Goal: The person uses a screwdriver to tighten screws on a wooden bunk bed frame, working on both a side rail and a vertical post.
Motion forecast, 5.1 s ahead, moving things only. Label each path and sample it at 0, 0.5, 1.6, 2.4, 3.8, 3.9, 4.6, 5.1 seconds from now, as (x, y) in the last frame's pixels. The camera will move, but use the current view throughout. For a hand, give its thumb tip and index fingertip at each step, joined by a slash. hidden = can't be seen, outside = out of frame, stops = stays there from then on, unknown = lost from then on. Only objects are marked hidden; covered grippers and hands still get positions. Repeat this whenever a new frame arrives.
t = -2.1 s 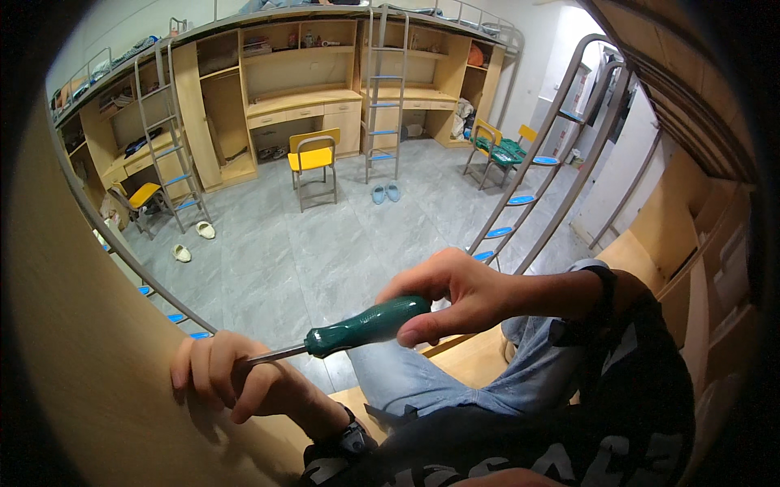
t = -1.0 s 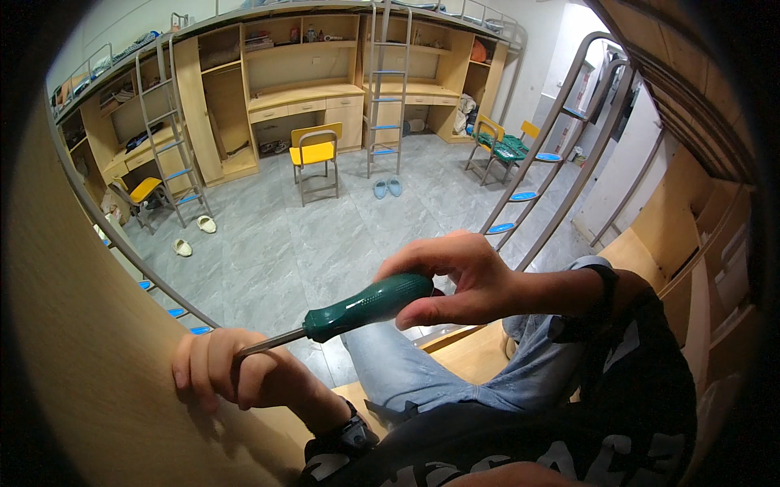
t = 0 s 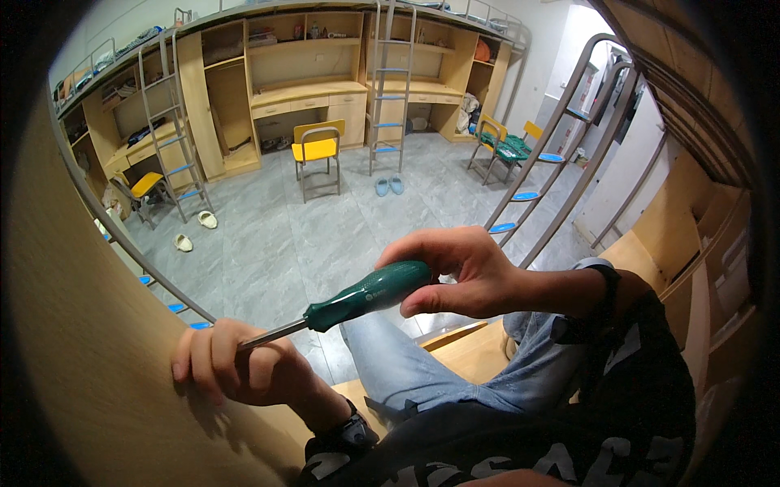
green-handled screwdriver: (331, 312) (333, 319) (337, 320) (332, 323) (341, 325) stops
left hand: (178, 369)/(186, 379) (177, 364)/(194, 386) (182, 362)/(201, 381) (178, 370)/(195, 393) (177, 369)/(199, 385) stops
right hand: (410, 313)/(380, 272) (399, 276)/(403, 317) (407, 319)/(375, 294) (406, 316)/(377, 306) (409, 314)/(384, 315) (410, 315)/(384, 315) (418, 325)/(387, 315) (419, 321)/(386, 310)

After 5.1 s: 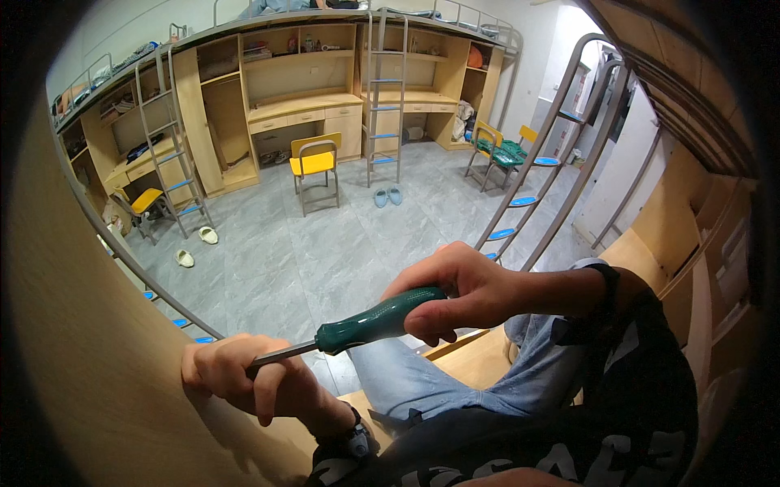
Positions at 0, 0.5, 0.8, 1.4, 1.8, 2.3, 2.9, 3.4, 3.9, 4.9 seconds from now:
green-handled screwdriver: (341, 335) (338, 330) (333, 331) (335, 326) (340, 336) (339, 334) (341, 334) (341, 336) (342, 344) (350, 352)
left hand: (182, 376)/(203, 395) (184, 377)/(200, 399) (185, 379)/(202, 408) (191, 378)/(198, 400) (186, 383)/(196, 406) (188, 380)/(191, 400) (189, 380)/(198, 405) (187, 384)/(195, 400) (190, 386)/(200, 401) (193, 394)/(209, 409)
right hand: (414, 330)/(383, 320) (408, 340)/(376, 302) (394, 328)/(357, 299) (404, 320)/(375, 287) (408, 343)/(370, 310) (412, 336)/(387, 302) (406, 301)/(409, 332) (409, 345)/(383, 299) (407, 329)/(412, 346) (395, 308)/(421, 366)

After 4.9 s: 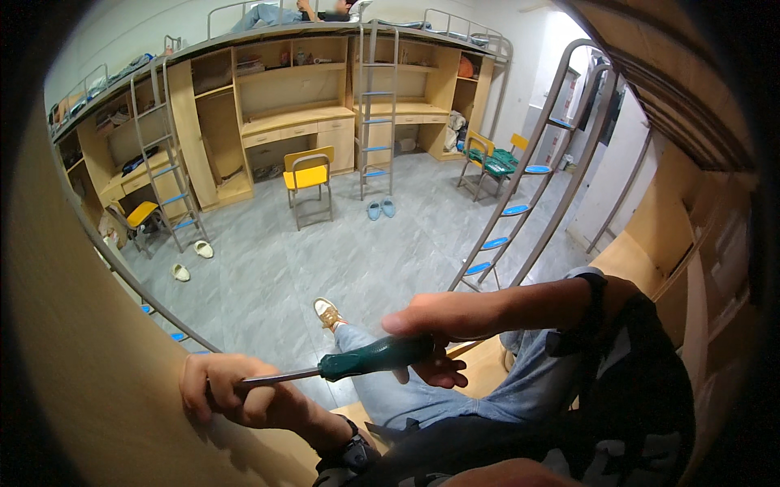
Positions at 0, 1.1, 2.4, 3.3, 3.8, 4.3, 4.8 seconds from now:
green-handled screwdriver: (339, 365) (318, 345) (322, 352) (316, 332) (323, 350) (325, 352) (320, 348)
right hand: (380, 322)/(409, 376) (405, 287)/(390, 320) (407, 353)/(373, 307) (378, 320)/(361, 286) (392, 353)/(367, 312) (386, 311)/(372, 332) (397, 346)/(368, 308)

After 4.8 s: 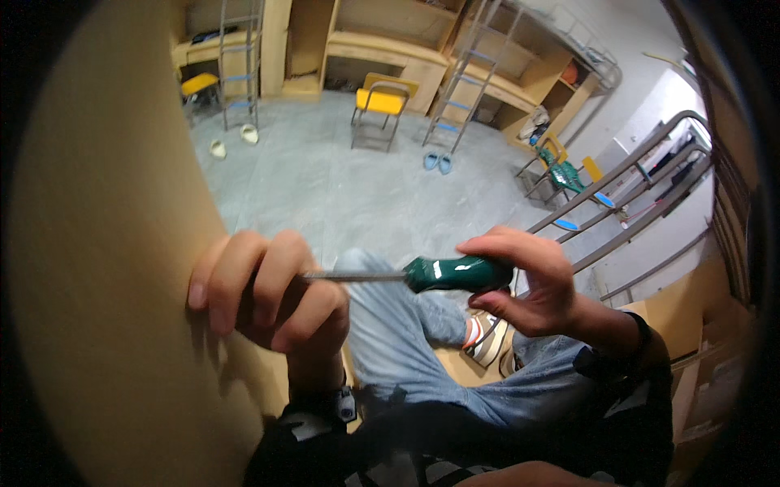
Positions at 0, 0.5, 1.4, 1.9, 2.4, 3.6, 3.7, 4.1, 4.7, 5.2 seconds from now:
green-handled screwdriver: (412, 275) (407, 280) (399, 293) (395, 289) (399, 285) (406, 283) (406, 289) (407, 279) (409, 287) (413, 284)
left hand: (199, 281)/(202, 309) (199, 286)/(209, 315) (194, 291)/(201, 316) (189, 290)/(191, 305) (191, 281)/(191, 300) (192, 280)/(192, 318) (188, 283)/(191, 317) (190, 275)/(201, 297) (208, 272)/(211, 291) (204, 271)/(211, 294)
right hand: (473, 305)/(465, 252) (466, 303)/(436, 271) (471, 312)/(441, 285) (465, 299)/(435, 288) (476, 297)/(449, 286) (501, 257)/(468, 300) (501, 271)/(474, 300) (486, 304)/(477, 260) (515, 263)/(476, 308) (503, 318)/(496, 274)

